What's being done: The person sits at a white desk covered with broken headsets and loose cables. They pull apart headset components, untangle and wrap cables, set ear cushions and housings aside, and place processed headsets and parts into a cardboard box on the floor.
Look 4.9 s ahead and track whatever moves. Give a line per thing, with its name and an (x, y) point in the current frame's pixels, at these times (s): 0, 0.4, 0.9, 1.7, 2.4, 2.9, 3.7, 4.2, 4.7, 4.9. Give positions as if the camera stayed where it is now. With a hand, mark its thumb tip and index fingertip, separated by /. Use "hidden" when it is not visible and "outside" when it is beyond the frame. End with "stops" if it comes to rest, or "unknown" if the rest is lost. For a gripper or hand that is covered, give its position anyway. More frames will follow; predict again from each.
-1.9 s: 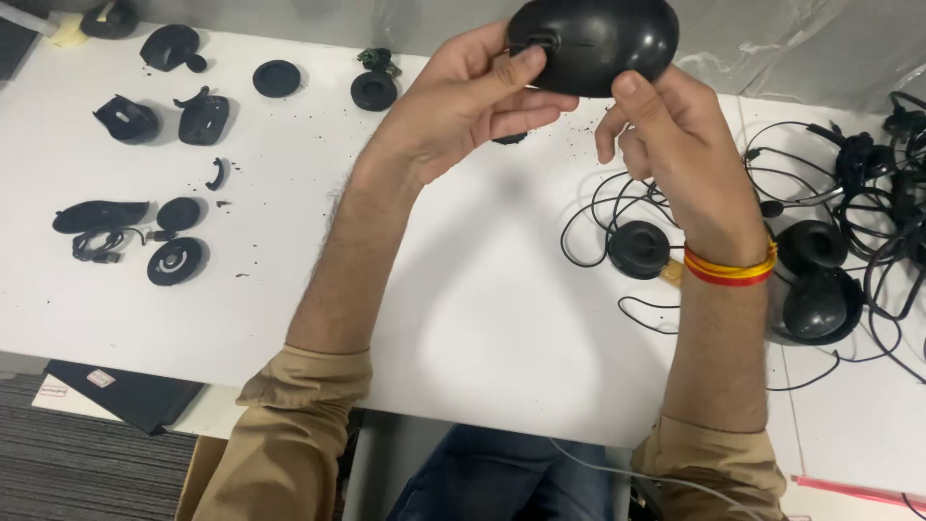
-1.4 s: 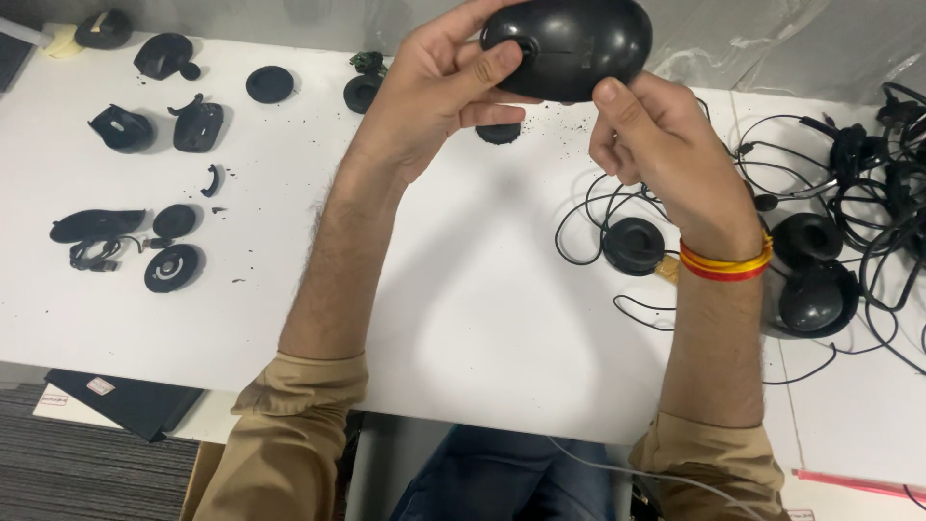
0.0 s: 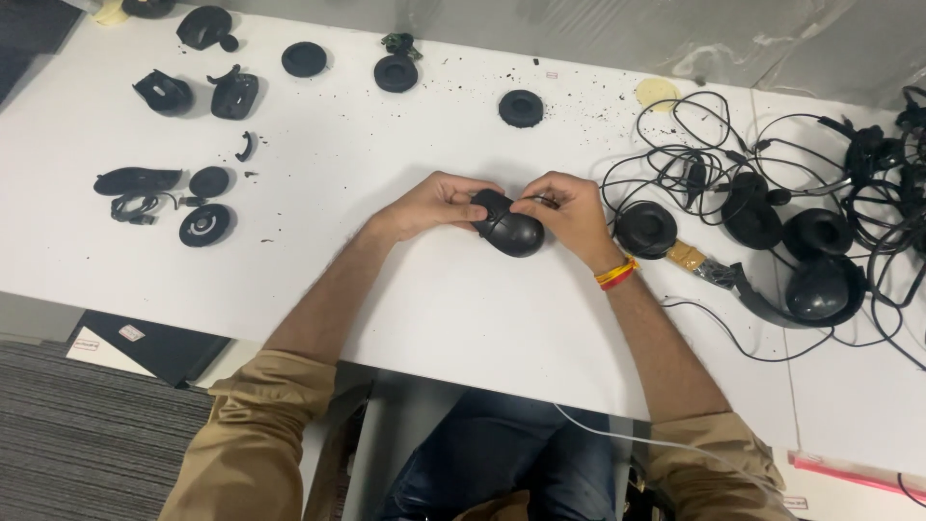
black wired computer mouse: (508, 224) (517, 218) (492, 142) (512, 181) (519, 230) (515, 173) (468, 133) (489, 184) (519, 224) (518, 201)
left hand: (485, 214)/(502, 196) (483, 207)/(507, 187) (459, 145)/(473, 122) (481, 193)/(493, 162) (484, 222)/(509, 193) (470, 173)/(491, 147) (459, 153)/(449, 110) (470, 192)/(482, 159) (485, 221)/(506, 188) (485, 203)/(499, 167)
right hand: (515, 207)/(523, 201) (528, 186)/(524, 187) (497, 214)/(512, 212) (503, 214)/(518, 206) (534, 193)/(551, 183) (519, 205)/(519, 202) (483, 214)/(491, 207) (518, 187)/(531, 183) (532, 180)/(534, 173) (518, 205)/(511, 181)

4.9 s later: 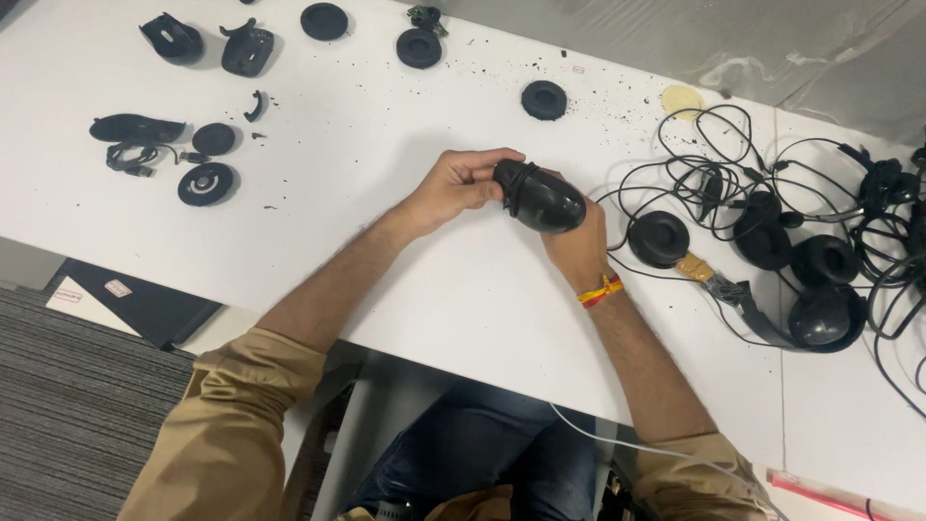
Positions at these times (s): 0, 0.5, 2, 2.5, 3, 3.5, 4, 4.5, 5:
black wired computer mouse: (540, 198) (534, 165) (393, 79) (355, 63) (537, 182) (527, 271) (515, 300) (508, 293) (517, 233)
left hand: (507, 198)/(524, 163) (498, 167)/(509, 135) (371, 95)/(372, 75) (338, 83)/(335, 59) (497, 171)/(516, 151) (503, 242)/(533, 230) (500, 271)/(532, 263) (493, 272)/(523, 264) (492, 218)/(515, 200)
right hand: (540, 203)/(536, 178) (528, 193)/(533, 191) (530, 198)/(542, 199) (542, 220)/(591, 158) (524, 203)/(585, 142) (500, 231)/(510, 174) (493, 239)/(483, 193) (565, 186)/(556, 179) (586, 177)/(582, 170)

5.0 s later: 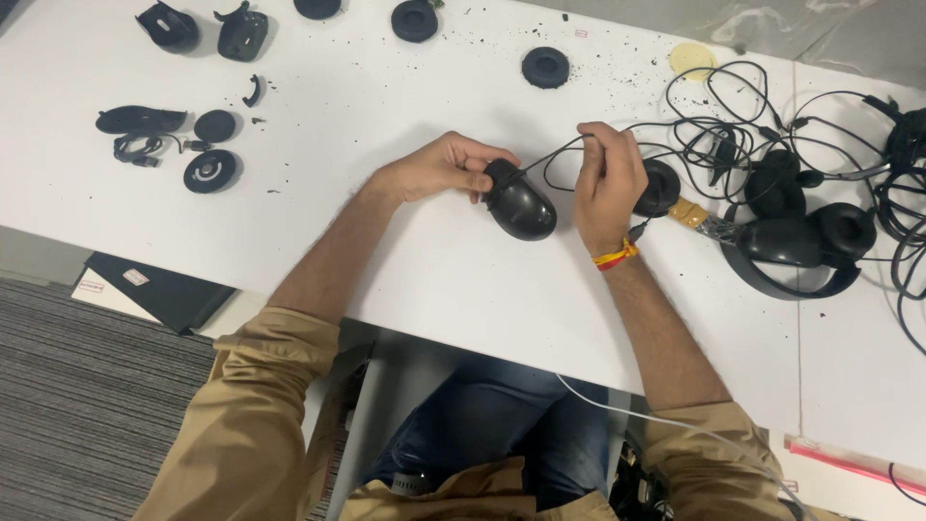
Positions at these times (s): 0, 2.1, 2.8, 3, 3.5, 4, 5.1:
black wired computer mouse: (518, 201) (535, 93) (526, 184) (532, 190) (535, 163) (508, 111) (518, 177)
left hand: (492, 186)/(516, 165) (533, 119)/(553, 74) (500, 183)/(519, 148) (502, 188)/(524, 154) (495, 159)/(516, 128) (481, 120)/(483, 86) (499, 175)/(519, 139)
right hand: (591, 136)/(586, 128) (503, 184)/(504, 148) (556, 148)/(556, 145) (562, 144)/(562, 144) (534, 183)/(537, 183) (500, 194)/(509, 193) (527, 169)/(547, 164)

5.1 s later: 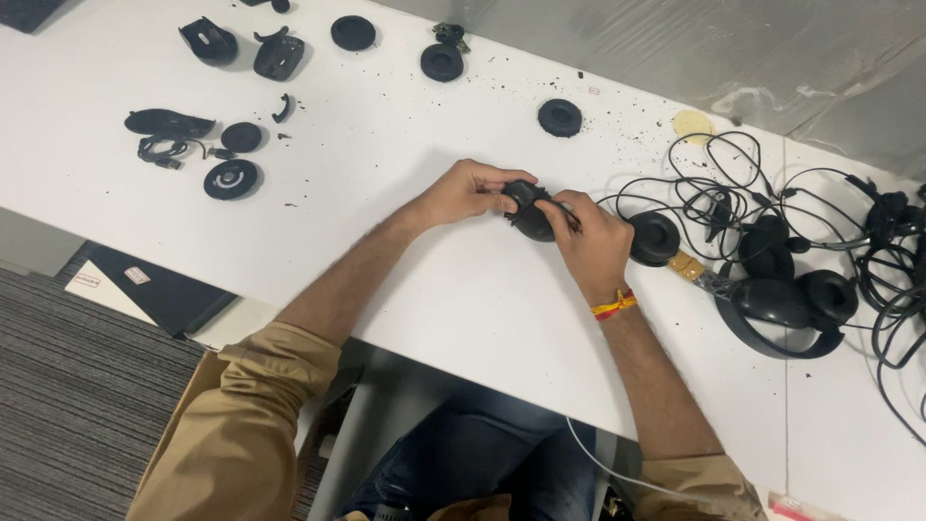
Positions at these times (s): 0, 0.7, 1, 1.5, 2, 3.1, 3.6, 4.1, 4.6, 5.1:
black wired computer mouse: (531, 210) (545, 226) (552, 169) (527, 155) (544, 189) (543, 185) (534, 193) (534, 189) (534, 195) (540, 198)
left hand: (513, 207)/(533, 177) (512, 217)/(538, 191) (511, 172)/(530, 143) (504, 161)/(508, 127) (518, 202)/(536, 176) (516, 207)/(543, 191) (519, 221)/(541, 214) (517, 223)/(535, 218) (517, 213)/(524, 195) (516, 202)/(514, 166)
right hand: (542, 202)/(560, 199) (543, 214)/(541, 214) (516, 224)/(518, 212) (520, 213)/(529, 207) (546, 201)/(584, 179) (557, 196)/(574, 170) (553, 197)/(556, 179) (544, 207)/(544, 190) (542, 211)/(562, 178) (542, 206)/(569, 184)

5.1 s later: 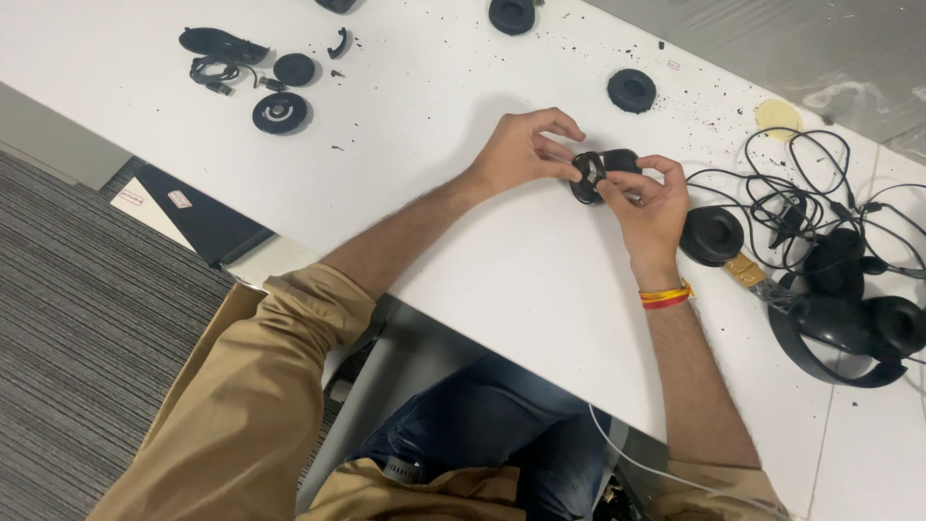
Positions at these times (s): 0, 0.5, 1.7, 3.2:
black wired computer mouse: (603, 174) (599, 168) (578, 132) (590, 171)
left hand: (577, 176)/(580, 135) (575, 203)/(596, 148) (578, 163)/(586, 136) (565, 206)/(587, 147)
right hand: (604, 183)/(638, 162) (636, 178)/(660, 153) (587, 181)/(611, 158) (577, 213)/(627, 145)

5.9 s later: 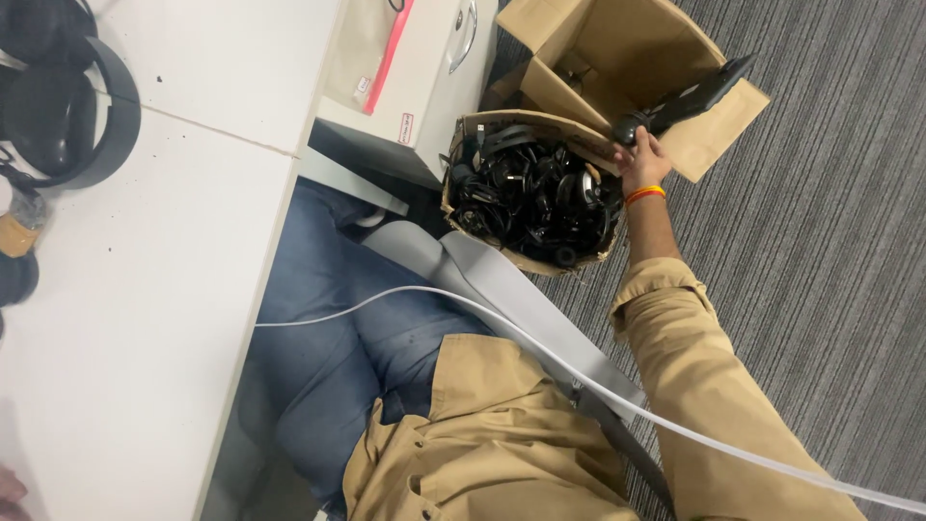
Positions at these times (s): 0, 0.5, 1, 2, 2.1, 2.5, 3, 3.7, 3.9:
black headset with tan tape: (51, 159) (51, 159) (51, 159) (51, 159) (51, 159) (51, 159) (51, 159) (6, 157) (3, 156)
right hand: (643, 125)/(644, 128) (630, 141)/(630, 138) (593, 150)/(596, 144) outside outside outside outside outside outside

